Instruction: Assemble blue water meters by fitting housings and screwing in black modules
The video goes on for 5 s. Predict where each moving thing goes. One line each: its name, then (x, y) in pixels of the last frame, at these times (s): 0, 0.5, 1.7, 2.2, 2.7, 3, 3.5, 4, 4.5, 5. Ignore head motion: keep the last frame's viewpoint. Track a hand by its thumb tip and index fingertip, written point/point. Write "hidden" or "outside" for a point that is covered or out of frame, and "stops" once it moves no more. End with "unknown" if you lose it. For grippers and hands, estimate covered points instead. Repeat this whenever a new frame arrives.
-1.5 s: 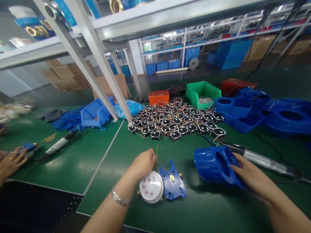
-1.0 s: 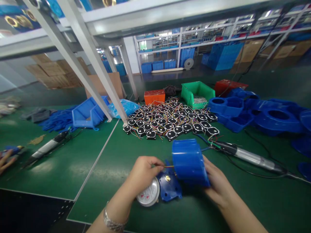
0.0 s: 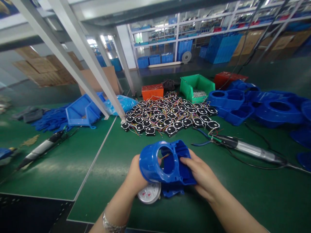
blue plastic meter housing: (168, 164) (161, 160) (158, 157) (156, 160) (153, 164) (159, 175) (161, 181) (161, 182) (161, 180) (170, 184)
water meter body with white dial: (153, 192) (153, 192) (153, 192) (153, 192) (153, 192) (153, 192) (153, 192) (149, 187) (154, 191) (171, 199)
left hand: (161, 161)/(159, 165) (159, 154)/(156, 156) (145, 149)/(147, 141) unknown
right hand: (179, 158)/(175, 148) (172, 155)/(169, 147) (164, 141)/(164, 141) unknown

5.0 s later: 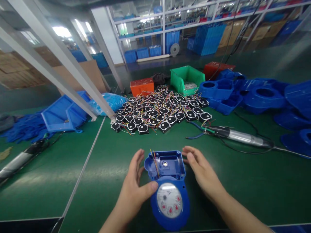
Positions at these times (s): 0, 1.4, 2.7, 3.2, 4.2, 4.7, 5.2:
blue plastic meter housing: (167, 184) (166, 186) (169, 185) (172, 183) (174, 180) stops
water meter body with white dial: (170, 200) (170, 204) (173, 200) (175, 197) (178, 193) stops
blue-handled cutting pliers: (198, 131) (198, 131) (198, 131) (194, 133) (188, 138) (181, 144) (163, 149)
left hand: (156, 181)/(143, 153) (160, 186)/(149, 158) (164, 181)/(149, 154) (169, 177)/(152, 152) (168, 171)/(154, 151) (158, 170)/(152, 150) (159, 170)/(153, 150)
right hand: (188, 151)/(184, 148) (176, 176)/(173, 154) (176, 173)/(173, 152) (197, 142)/(193, 137) (186, 163)/(178, 144) (189, 144)/(190, 118) (172, 155)/(170, 131)

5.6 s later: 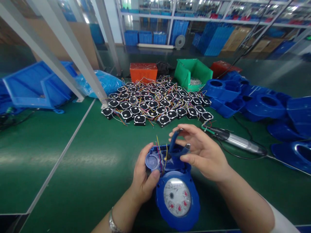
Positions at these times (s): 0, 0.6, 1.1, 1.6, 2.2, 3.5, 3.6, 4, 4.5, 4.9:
blue-handled cutting pliers: (175, 148) (176, 148) (211, 123) (209, 131) (208, 140) stops
black module with coloured wires: (164, 120) (164, 120) (164, 120) (164, 120) (176, 133) (189, 151) (189, 150) (177, 160) stops
left hand: (156, 170)/(150, 145) (156, 169)/(150, 146) (157, 169)/(150, 145) (158, 169)/(150, 145) (157, 168)/(151, 145) (171, 161)/(163, 149) (170, 157)/(166, 154) (156, 174)/(154, 193) (154, 180)/(149, 194) (153, 178)/(149, 191)
right hand: (181, 155)/(181, 126) (182, 156)/(179, 126) (203, 130)/(205, 107) (166, 127)/(166, 117) (175, 136)/(174, 131) (197, 158)/(190, 150) (197, 158)/(190, 150) (183, 167)/(175, 160) (183, 166)/(176, 161) (184, 164)/(172, 159)

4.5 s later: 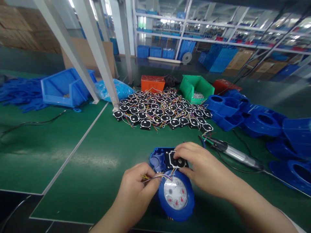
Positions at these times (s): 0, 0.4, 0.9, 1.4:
left hand: (157, 174)/(151, 186) (156, 173)/(151, 184) (156, 178)/(153, 174) (182, 158)/(181, 142)
right hand: (182, 167)/(176, 161) (183, 165)/(173, 160) (180, 166)/(172, 163) (248, 160)/(238, 159)

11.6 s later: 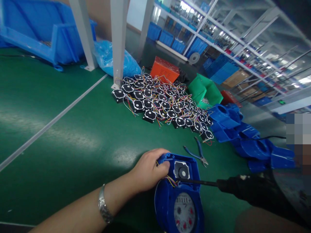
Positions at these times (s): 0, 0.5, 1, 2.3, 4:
water meter body with white dial: (184, 212) (184, 213) (183, 215) (184, 216) (187, 220)
black module with coloured wires: (182, 171) (181, 171) (183, 173) (185, 174) (184, 179)
black and silver electric screwdriver: hidden hidden (296, 149) (235, 170) (235, 170)
left hand: (170, 161)/(173, 159) (170, 162)/(173, 158) (172, 164)/(173, 159) (179, 187)/(169, 192) (160, 186)/(155, 178)

